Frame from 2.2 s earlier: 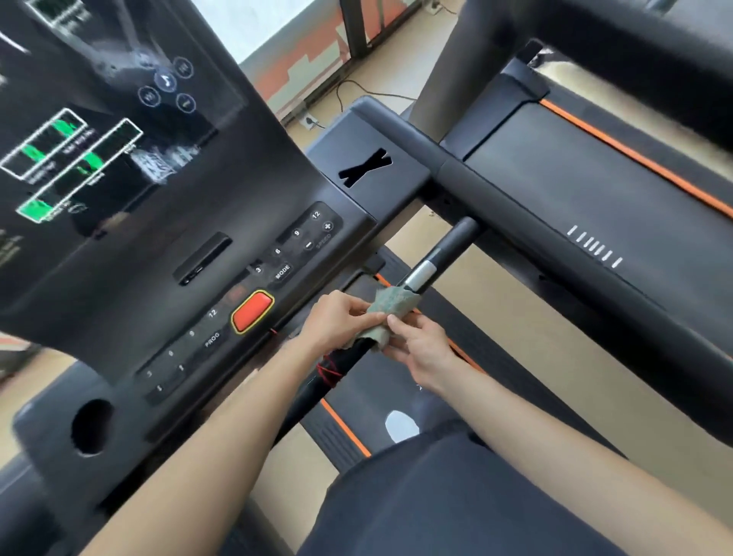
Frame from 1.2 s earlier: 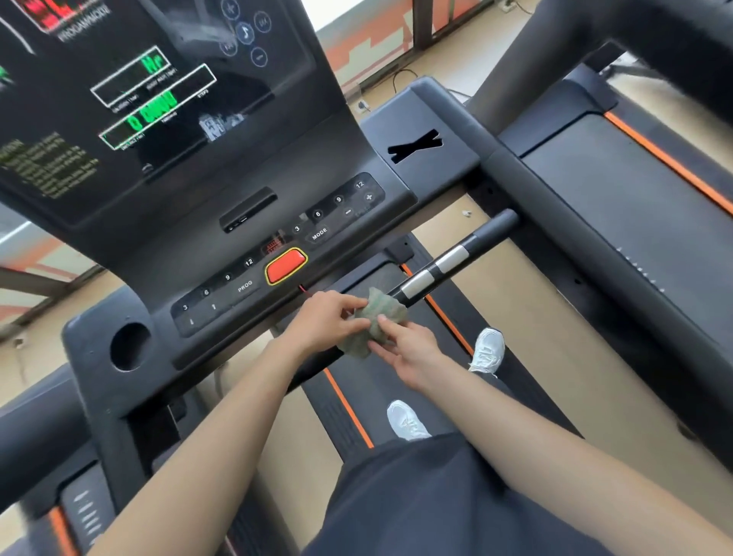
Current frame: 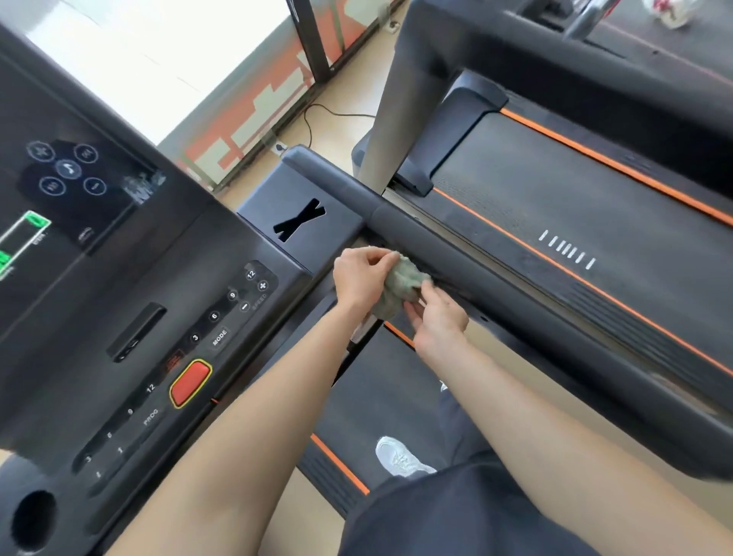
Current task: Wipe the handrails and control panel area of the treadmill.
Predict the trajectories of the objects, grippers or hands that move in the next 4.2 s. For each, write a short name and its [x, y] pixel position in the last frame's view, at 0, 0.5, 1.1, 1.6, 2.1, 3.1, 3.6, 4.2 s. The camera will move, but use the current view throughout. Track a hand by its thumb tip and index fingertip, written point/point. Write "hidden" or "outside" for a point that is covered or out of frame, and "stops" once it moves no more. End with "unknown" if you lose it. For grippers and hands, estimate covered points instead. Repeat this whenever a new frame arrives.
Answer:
green cleaning cloth: [401, 282] [396, 286] [312, 386] [283, 459] [212, 503] [241, 471] [258, 453] [260, 460]
left hand: [395, 255]/[397, 256] [401, 271]/[397, 285] [308, 383]/[307, 390] [274, 476]/[278, 461] [232, 517]/[239, 519] [264, 465]/[263, 474] [274, 467]/[281, 464] [245, 480]/[254, 471]
right hand: [422, 283]/[419, 281] [403, 284]/[394, 284] [316, 393]/[313, 391] [285, 472]/[273, 468] [215, 495]/[188, 462] [254, 438]/[259, 432] [251, 435]/[235, 428] [243, 477]/[246, 467]

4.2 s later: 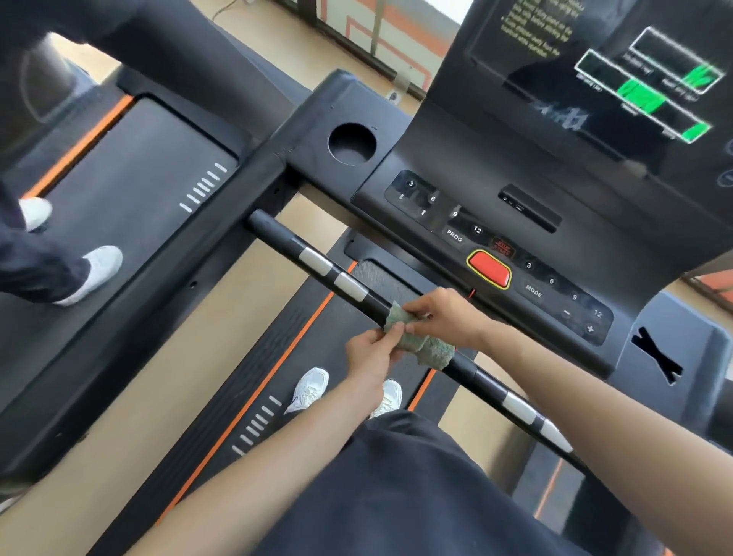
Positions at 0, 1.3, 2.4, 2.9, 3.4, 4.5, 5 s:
green cleaning cloth: [419, 340] [330, 273] [283, 245] [326, 277] [390, 320] [348, 296] [241, 253]
left hand: [399, 327]/[404, 332] [320, 269]/[323, 264] [251, 227]/[271, 230] [305, 271]/[326, 273] [379, 325]/[400, 323] [336, 292]/[332, 287] [240, 223]/[241, 205]
right hand: [406, 328]/[408, 325] [335, 277]/[322, 256] [268, 229]/[267, 210] [336, 286]/[323, 249] [405, 338]/[389, 300] [370, 324]/[361, 297] [276, 239]/[275, 221]

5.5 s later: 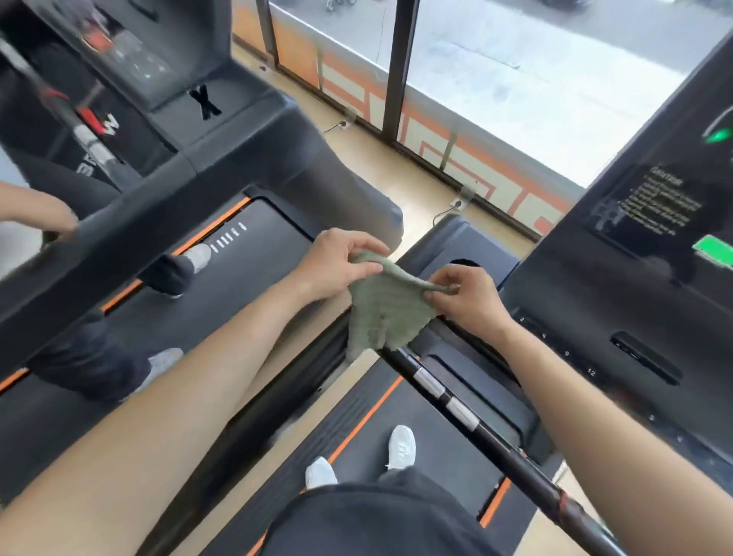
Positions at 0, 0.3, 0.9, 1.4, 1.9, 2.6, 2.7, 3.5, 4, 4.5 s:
green cleaning cloth: [386, 307] [432, 217] [411, 270] [463, 238] [440, 270] [475, 243] [476, 253] [420, 274] [452, 271] [463, 275]
left hand: [379, 268]/[386, 253] [393, 220]/[407, 211] [380, 329]/[357, 294] [381, 322]/[355, 298] stops
right hand: [429, 296]/[432, 294] [467, 235]/[466, 229] [399, 294]/[395, 264] [448, 248]/[464, 225] [409, 304]/[414, 273] [451, 255]/[466, 235] [451, 273]/[472, 251] [400, 324]/[406, 285] [412, 284]/[439, 264] [438, 303]/[455, 280]

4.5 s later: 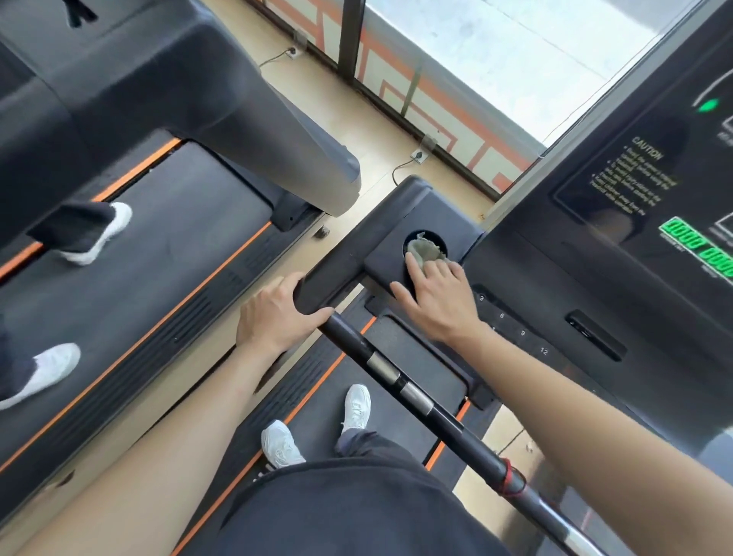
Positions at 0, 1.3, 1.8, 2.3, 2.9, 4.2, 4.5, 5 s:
green cleaning cloth: [424, 251] [459, 203] [394, 280] [434, 201] [408, 276] [366, 235] [381, 221] [378, 236]
left hand: [331, 306]/[304, 276] [332, 306]/[304, 278] [333, 308]/[305, 279] [332, 307]/[305, 277] [333, 306]/[304, 276] [322, 293]/[303, 270] [375, 237]/[372, 219] [356, 265]/[350, 241]
right hand: [396, 282]/[415, 255] [417, 213]/[443, 193] [373, 321]/[374, 291] [415, 217]/[421, 192] [389, 313]/[404, 277] [362, 261]/[344, 218] [381, 248]/[368, 198] [424, 222]/[398, 203]

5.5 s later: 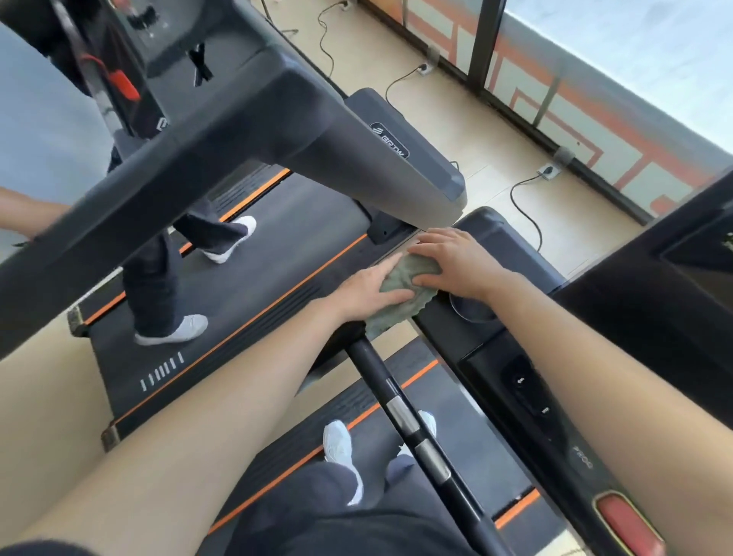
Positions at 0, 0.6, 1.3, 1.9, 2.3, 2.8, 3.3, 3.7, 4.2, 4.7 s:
green cleaning cloth: [403, 290] [354, 322] [279, 378] [172, 453] [122, 490] [121, 492] [119, 502] [123, 491] [200, 434] [263, 386]
left hand: [411, 294]/[402, 253] [350, 347]/[337, 292] [263, 411]/[247, 360] [161, 495]/[132, 449] [119, 532]/[91, 487] [130, 505]/[109, 468] [138, 508]/[112, 479] [132, 511]/[104, 472] [170, 463]/[178, 418] [251, 410]/[248, 367]
right hand: [415, 282]/[408, 250] [366, 344]/[347, 294] [306, 398]/[284, 347] [188, 480]/[167, 426] [145, 492]/[128, 447] [138, 511]/[115, 459] [130, 512]/[100, 481] [146, 503]/[117, 460] [242, 437]/[214, 390] [262, 407]/[254, 363]

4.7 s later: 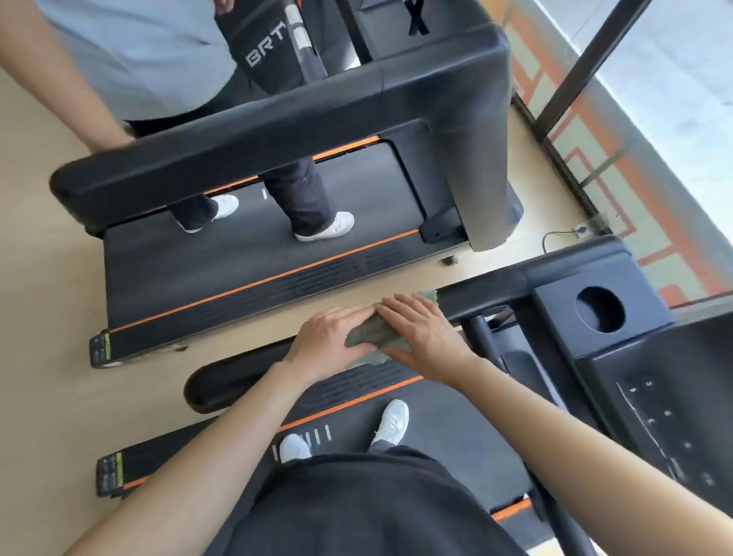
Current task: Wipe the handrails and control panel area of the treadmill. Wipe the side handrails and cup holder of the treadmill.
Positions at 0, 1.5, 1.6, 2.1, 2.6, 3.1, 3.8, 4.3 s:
green cleaning cloth: [387, 329] [558, 276] [558, 276] [507, 284] [506, 292] [487, 293] [400, 320] [319, 345]
left hand: [372, 348]/[371, 309] [547, 280]/[557, 247] [546, 281]/[555, 248] [495, 294]/[494, 274] [492, 290]/[492, 274] [454, 289]/[461, 282] [368, 327]/[379, 310] [282, 356]/[296, 335]
right hand: [385, 348]/[383, 306] [570, 275]/[574, 242] [567, 280]/[570, 245] [512, 288]/[517, 273] [509, 272]/[505, 264] [472, 277]/[468, 282] [388, 311]/[384, 309] [306, 343]/[304, 333]

